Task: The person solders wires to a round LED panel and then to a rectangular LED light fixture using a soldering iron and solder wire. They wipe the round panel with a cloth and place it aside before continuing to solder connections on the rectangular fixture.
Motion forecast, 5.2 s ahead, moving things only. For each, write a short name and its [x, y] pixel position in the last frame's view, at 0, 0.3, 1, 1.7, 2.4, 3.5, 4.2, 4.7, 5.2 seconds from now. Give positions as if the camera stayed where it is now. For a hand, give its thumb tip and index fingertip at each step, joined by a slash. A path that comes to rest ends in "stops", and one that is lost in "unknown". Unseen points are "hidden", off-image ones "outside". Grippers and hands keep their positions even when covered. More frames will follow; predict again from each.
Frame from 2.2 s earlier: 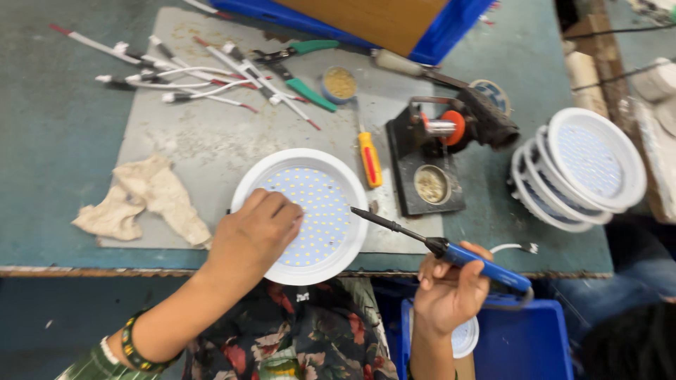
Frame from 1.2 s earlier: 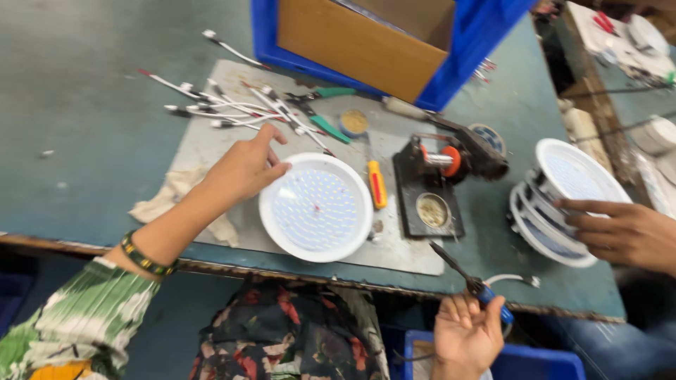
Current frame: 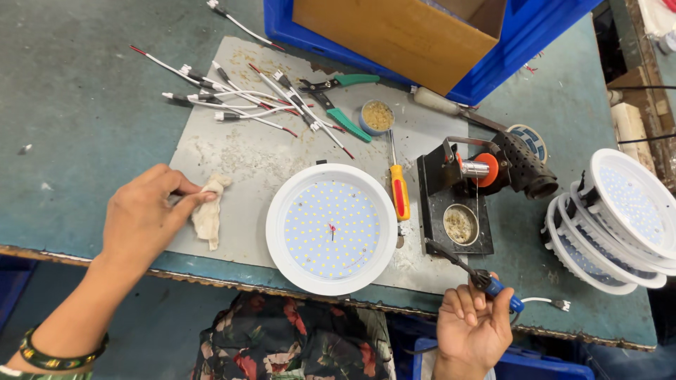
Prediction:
blue soldering iron: [485, 282] [485, 278] [496, 286] [491, 286] [491, 284] [494, 297] [486, 288] [483, 279] [486, 281]
round white LED panel with wires: [332, 229] [332, 229] [332, 229] [332, 229] [335, 228] [324, 213] [324, 233] stops
beige cloth rag: [207, 211] [217, 212] [198, 202] [191, 183] [175, 185] stops
left hand: [209, 196]/[194, 192] [208, 198]/[208, 192] [194, 192]/[165, 129] [205, 189]/[179, 174] [334, 228]/[328, 215] [280, 188]/[276, 162] [318, 246]/[324, 235] [322, 237]/[325, 228] [321, 239]/[322, 231]
right hand: [514, 292]/[493, 278] [515, 290]/[495, 274] [525, 297]/[505, 287] [522, 298]/[503, 284] [520, 297]/[502, 283] [524, 310]/[507, 296] [518, 301]/[499, 290] [512, 291]/[493, 275] [519, 297]/[498, 279]

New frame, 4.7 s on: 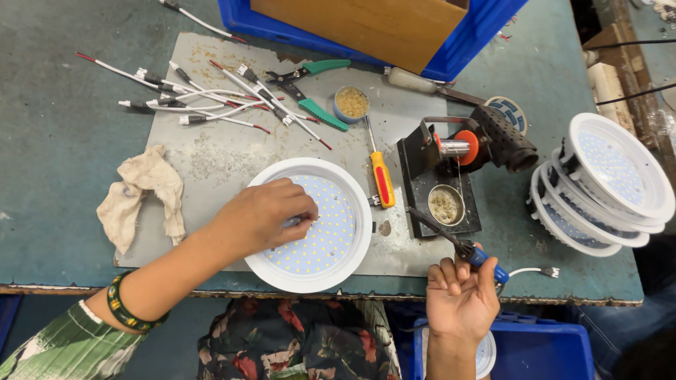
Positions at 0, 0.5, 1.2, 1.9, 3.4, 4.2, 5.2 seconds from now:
blue soldering iron: [469, 252] [471, 254] [449, 274] [435, 271] [440, 276] [424, 274] [406, 263]
left hand: [305, 226]/[306, 217] [304, 229]/[304, 220] [302, 232]/[302, 224] [305, 230]/[302, 223] [304, 237]/[303, 232] [306, 234]/[305, 227] [299, 229]/[299, 219]
right hand: [497, 261]/[478, 247] [504, 266]/[482, 251] [487, 296]/[470, 272] [467, 294]/[461, 269] [472, 296]/[463, 274] [448, 293]/[449, 272] [427, 280]/[429, 257]

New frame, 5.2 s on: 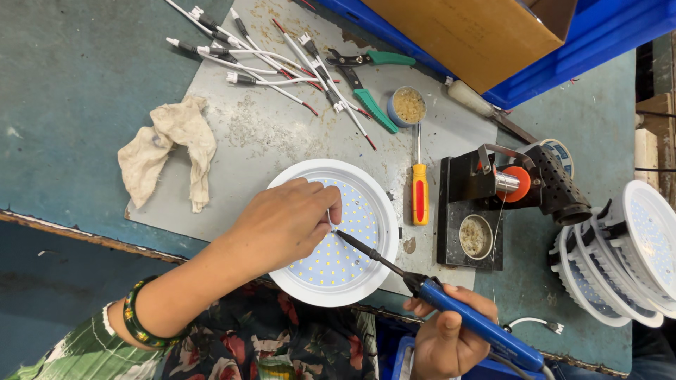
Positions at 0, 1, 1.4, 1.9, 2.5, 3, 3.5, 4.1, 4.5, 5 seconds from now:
blue soldering iron: [431, 291] [426, 289] [426, 290] [421, 289] [453, 300] [578, 331] [630, 308] [575, 230] [580, 236] [580, 236]
left hand: [326, 227]/[329, 217] [326, 226]/[328, 218] [326, 228]/[328, 218] [325, 227]/[326, 216] [326, 228]/[326, 216] [325, 234]/[328, 218] [334, 217]/[337, 206] [302, 229]/[297, 194] [297, 230]/[291, 192] [308, 310]/[313, 266]
right hand: [454, 318]/[454, 291] [449, 312]/[451, 288] [447, 312]/[449, 288] [442, 313]/[447, 289] [481, 326]/[479, 301] [594, 363]/[581, 331] [631, 321]/[629, 303] [563, 239]/[597, 232] [514, 291]/[528, 270] [419, 289]/[423, 276]

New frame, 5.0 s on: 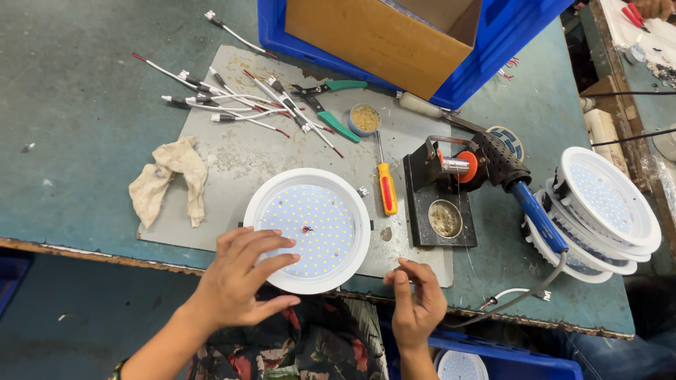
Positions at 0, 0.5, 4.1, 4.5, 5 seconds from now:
round white LED panel: [609, 199] [609, 199] [609, 199] [500, 215] [312, 210]
left hand: [297, 299]/[294, 255] [284, 277]/[301, 270] [195, 194]/[184, 176] [174, 191]/[159, 175] [170, 189]/[157, 174]
right hand: [401, 273]/[403, 260] [389, 271]/[391, 261] [673, 218]/[672, 225] [571, 243]/[566, 251] [328, 261]/[352, 235]

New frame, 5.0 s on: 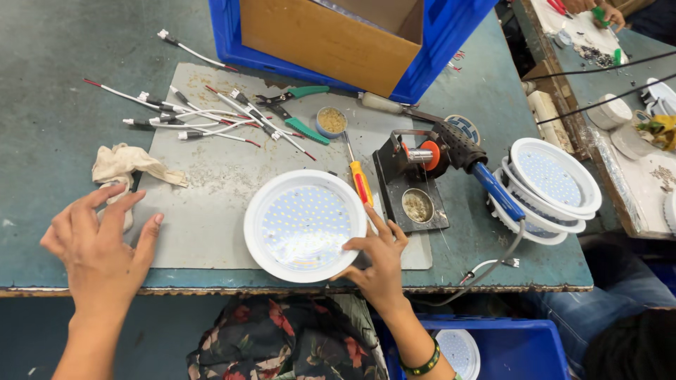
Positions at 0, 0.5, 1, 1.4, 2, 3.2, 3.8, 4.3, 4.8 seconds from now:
beige cloth rag: [129, 169] [129, 169] [129, 169] [121, 208] [215, 181] [241, 204] [232, 182] [233, 192] [182, 190]
left hand: [154, 223]/[138, 209] [149, 222]/[128, 198] [122, 175]/[80, 137] [140, 157]/[118, 174] [229, 181]/[218, 150] [286, 241]/[320, 211] [253, 164]/[256, 146] [227, 186]/[221, 157] [165, 163]/[165, 163]
right hand: [329, 274]/[349, 244] [348, 280]/[371, 248] [357, 268]/[365, 253] [343, 271]/[356, 251] [326, 287]/[341, 257] [328, 284]/[341, 257] stops

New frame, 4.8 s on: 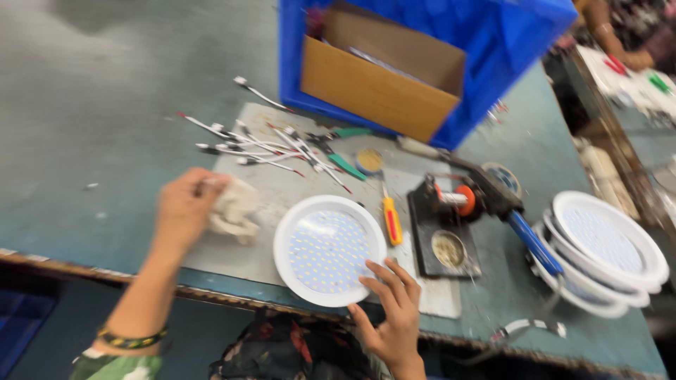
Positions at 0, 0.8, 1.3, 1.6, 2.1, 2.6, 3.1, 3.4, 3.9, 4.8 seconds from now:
round white LED panel: [330, 250] [326, 248] [326, 247] [324, 246] [325, 247] [323, 249] [331, 263] [306, 235] [231, 70] [229, 61]
beige cloth rag: [233, 209] [259, 208] [258, 208] [257, 211] [253, 209] [249, 199] stops
left hand: [225, 182]/[225, 183] [254, 202]/[252, 195] [253, 201]/[251, 199] [260, 207]/[250, 205] [252, 202]/[248, 198] [234, 201]/[226, 182] [289, 325]/[299, 252] [273, 282]/[284, 268] [239, 103]/[221, 86] [141, 120]/[134, 83]
right hand: [351, 305]/[364, 283] [348, 298]/[358, 278] [347, 297]/[359, 278] [347, 297]/[357, 277] [347, 297]/[357, 278] [339, 305]/[358, 269] [358, 296]/[371, 286] [348, 281]/[369, 252] [357, 277]/[377, 251] [381, 283]/[372, 270]

